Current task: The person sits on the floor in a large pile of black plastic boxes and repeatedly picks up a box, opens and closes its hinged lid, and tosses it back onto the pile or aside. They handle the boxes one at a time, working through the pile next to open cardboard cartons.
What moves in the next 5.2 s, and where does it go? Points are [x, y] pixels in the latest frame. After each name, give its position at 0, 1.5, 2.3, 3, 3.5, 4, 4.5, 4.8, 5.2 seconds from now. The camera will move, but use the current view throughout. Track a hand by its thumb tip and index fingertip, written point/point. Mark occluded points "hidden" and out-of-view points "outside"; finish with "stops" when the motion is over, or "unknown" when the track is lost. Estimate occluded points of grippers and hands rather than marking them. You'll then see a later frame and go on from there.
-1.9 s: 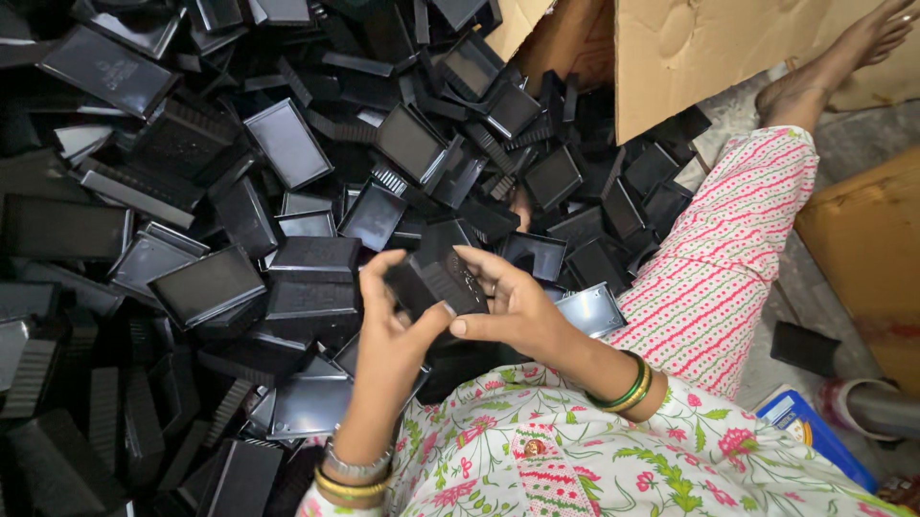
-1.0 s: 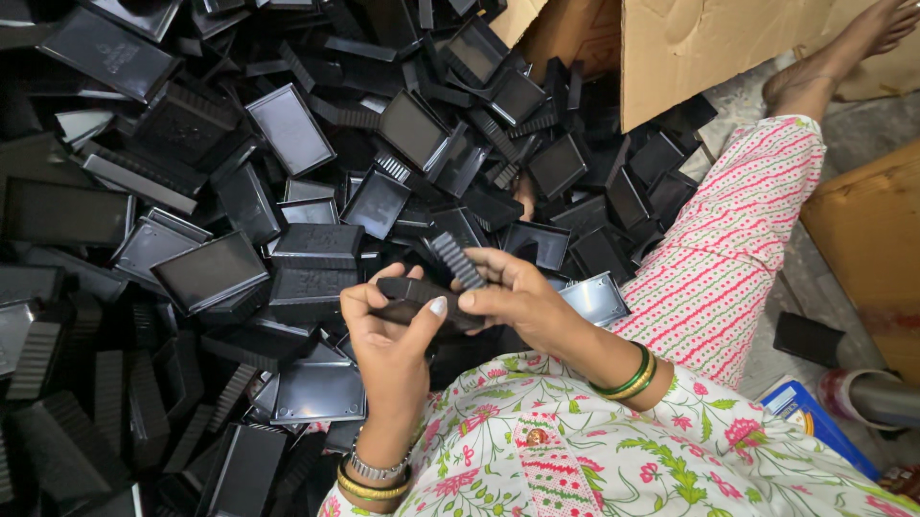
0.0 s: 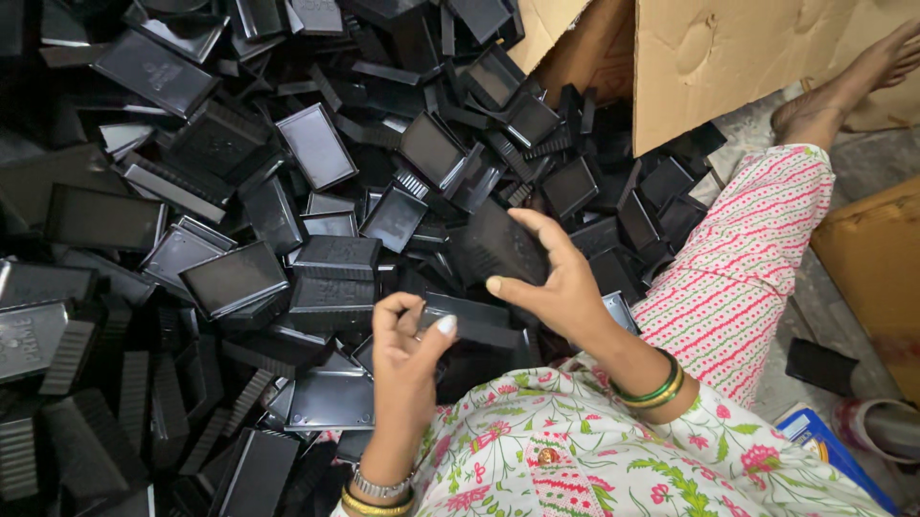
black ribbed box half: [499, 247] [492, 295] hidden hidden hidden hidden hidden hidden hidden
black flat box lid: [467, 327] [482, 313] hidden hidden hidden hidden hidden hidden hidden
black flat box lid: [233, 280] [233, 280] [233, 280] [237, 192] [430, 313] [481, 323] [473, 310] hidden hidden
black ribbed box half: [336, 256] [336, 256] [336, 256] [336, 256] [491, 319] [490, 316] [482, 315] hidden hidden
black flat box lid: [178, 258] [178, 258] [178, 258] [178, 258] [178, 258] [178, 258] [178, 258] [182, 244] [186, 226]
left hand: [444, 322]/[423, 301] [502, 331]/[453, 273] [371, 255]/[346, 239] [295, 215]/[212, 183] [442, 320]/[400, 256] [488, 328]/[443, 264] [456, 309]/[450, 283] [249, 248]/[202, 233] [256, 251]/[192, 247]
right hand: [498, 284]/[510, 218] [496, 330]/[474, 285] [673, 92]/[651, 74] [425, 242]/[424, 219] [478, 290]/[466, 260] [498, 366]/[475, 280] [506, 307]/[499, 284] [641, 63]/[629, 85] [337, 273]/[313, 228]

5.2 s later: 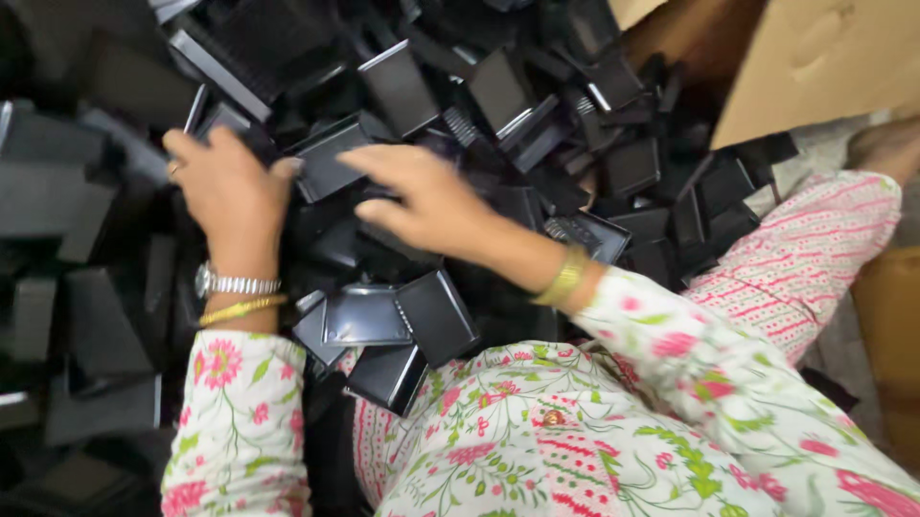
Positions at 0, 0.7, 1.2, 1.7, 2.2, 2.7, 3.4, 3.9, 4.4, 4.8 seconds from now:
black flat box lid: [227, 126] [347, 211] [387, 251] [484, 297] [489, 288] [493, 272] [535, 310] hidden hidden hidden
black ribbed box half: [328, 158] [394, 137] [523, 121] [556, 270] [539, 294] [553, 282] [568, 326] hidden hidden hidden
black ribbed box half: hidden hidden [431, 181] [431, 181] [431, 181] [431, 181] [431, 181] [431, 181] [451, 161] [536, 223]
left hand: [290, 167]/[229, 149] [343, 263]/[331, 215] [308, 265]/[349, 207] [477, 298]/[459, 216] [484, 293]/[455, 226] [476, 278]/[452, 217] [522, 310]/[520, 286] [477, 284]/[483, 260] [459, 281]/[464, 261] [510, 274]/[496, 255]
right hand: [374, 207]/[359, 157] [377, 204]/[370, 189] [475, 157]/[485, 111] [506, 262]/[511, 228] [521, 311]/[500, 246] [523, 303]/[506, 243] [542, 286]/[526, 253] [756, 65]/[729, 68] [458, 189]/[453, 117] [528, 264]/[521, 228]

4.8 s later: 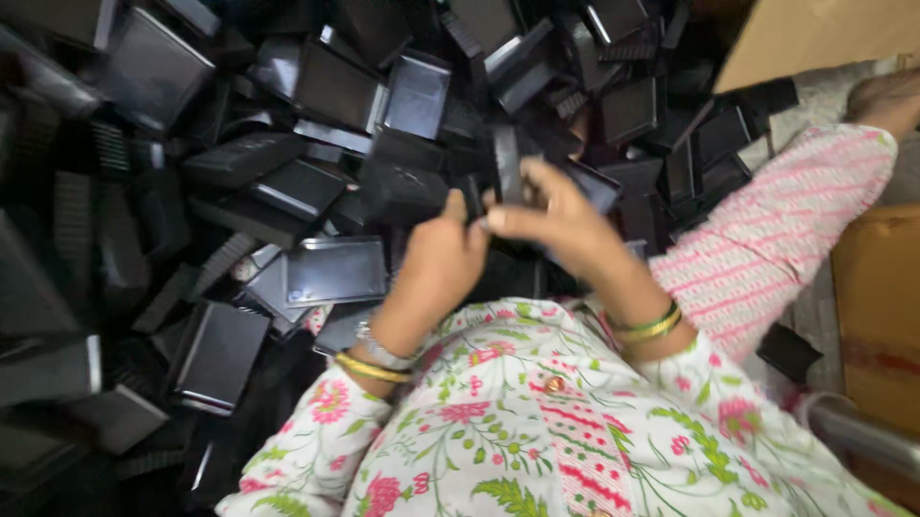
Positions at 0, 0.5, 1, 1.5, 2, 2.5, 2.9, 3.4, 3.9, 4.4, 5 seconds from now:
black ribbed box half: [507, 169] [564, 164] [509, 207] [506, 226] [604, 17] hidden hidden hidden hidden hidden hidden
black flat box lid: [471, 201] [503, 221] [470, 217] [494, 233] [605, 27] hidden hidden hidden hidden hidden hidden
black flat box lid: hidden hidden hidden hidden hidden hidden hidden [397, 90] [506, 238] [560, 172] [518, 224]
black ribbed box half: hidden hidden hidden hidden hidden hidden hidden hidden [328, 83] [328, 89] [549, 192]
left hand: [480, 225]/[467, 205] [531, 273]/[488, 256] [492, 228]/[453, 147] [510, 235]/[469, 153] [427, 171]/[398, 135] [305, 143]/[244, 49] [313, 147]/[289, 120] [416, 140]/[378, 88] [466, 210]/[463, 170] [390, 131]/[375, 91] [499, 220]/[493, 172]
right hand: [498, 214]/[493, 176] [594, 202]/[533, 162] [517, 252]/[503, 179] [504, 269]/[505, 183] [613, 79]/[612, 65] [662, 42]/[657, 23] [643, 113]/[631, 101] [556, 167]/[544, 151] [505, 235]/[490, 188] [601, 187]/[549, 147] [542, 241]/[543, 156]

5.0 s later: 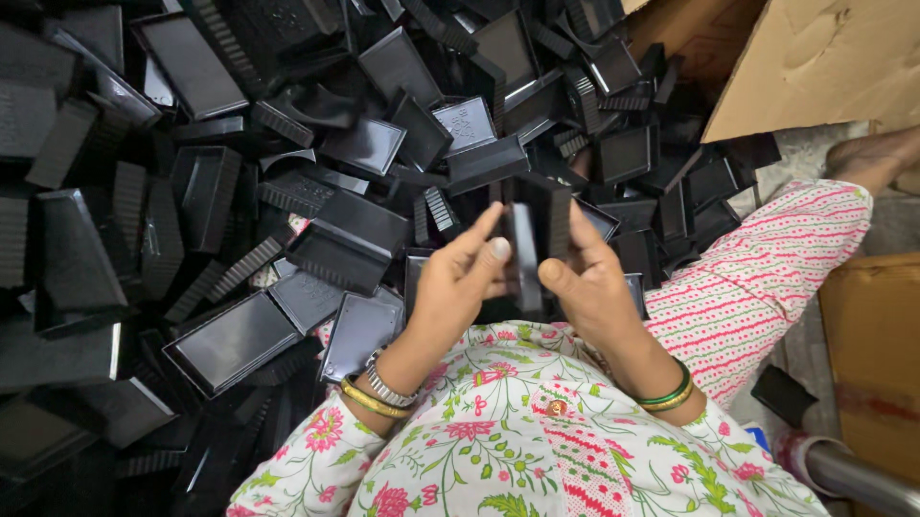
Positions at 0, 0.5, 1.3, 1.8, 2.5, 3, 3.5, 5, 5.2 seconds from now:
black flat box lid: [523, 256] [497, 231] hidden hidden hidden hidden hidden hidden hidden
black ribbed box half: [553, 227] [525, 220] [739, 21] hidden hidden hidden hidden hidden hidden
black flat box lid: hidden hidden hidden [421, 112] [484, 175] [477, 216] [476, 242] hidden hidden
black ribbed box half: hidden hidden hidden hidden [377, 216] [447, 259] [460, 212] hidden hidden
left hand: [506, 251]/[503, 208] [513, 256]/[482, 182] [456, 217]/[455, 190] [424, 217]/[426, 192] [334, 198]/[384, 179] [436, 222]/[457, 206] [479, 248]/[429, 181] [443, 215]/[450, 196] [454, 218]/[467, 204]
right hand: [545, 270]/[549, 196] [536, 258]/[533, 205] [741, 78]/[722, 78] [434, 120]/[437, 95] [496, 187]/[503, 158] [488, 231]/[495, 177] [483, 283]/[498, 206] [684, 1]/outside [583, 47]/outside

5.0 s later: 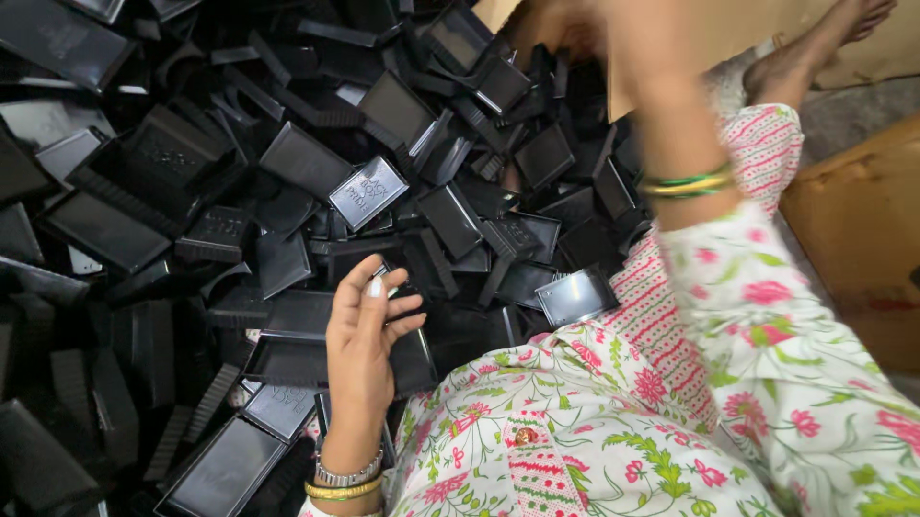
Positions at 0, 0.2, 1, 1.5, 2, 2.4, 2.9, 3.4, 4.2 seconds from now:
black ribbed box half: hidden hidden [439, 296] [420, 280] [432, 295] [458, 304] [469, 315] hidden hidden
black flat box lid: hidden hidden [419, 317] [399, 311] [422, 303] [449, 313] [463, 319] hidden hidden
left hand: [375, 286]/[380, 262] [387, 285]/[399, 264] [385, 284]/[391, 244] [380, 290]/[378, 244] [411, 297]/[385, 251] [415, 309]/[421, 278] [420, 295]/[411, 262] [392, 283]/[382, 252] [363, 278]/[389, 268]
right hand: [521, 20]/outside [459, 81]/[465, 15] [449, 257]/[435, 257] [435, 318]/[418, 255] [442, 342]/[432, 257] [469, 328]/[447, 289] [476, 296]/[476, 283] unknown

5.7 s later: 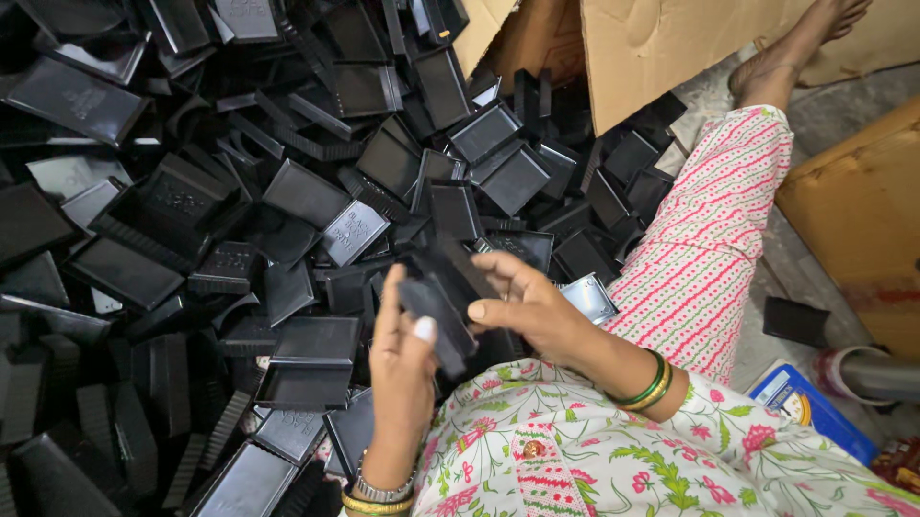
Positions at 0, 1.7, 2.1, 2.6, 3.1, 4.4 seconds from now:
black ribbed box half: hidden [456, 204] [456, 211] [415, 313] [394, 342] [446, 302]
black flat box lid: hidden hidden hidden hidden [423, 171] [433, 324]
left hand: [427, 324]/[408, 275] [417, 297]/[406, 267] [414, 310]/[417, 288] [471, 339]/[423, 299] [373, 325]/[397, 309] [429, 328]/[395, 279]

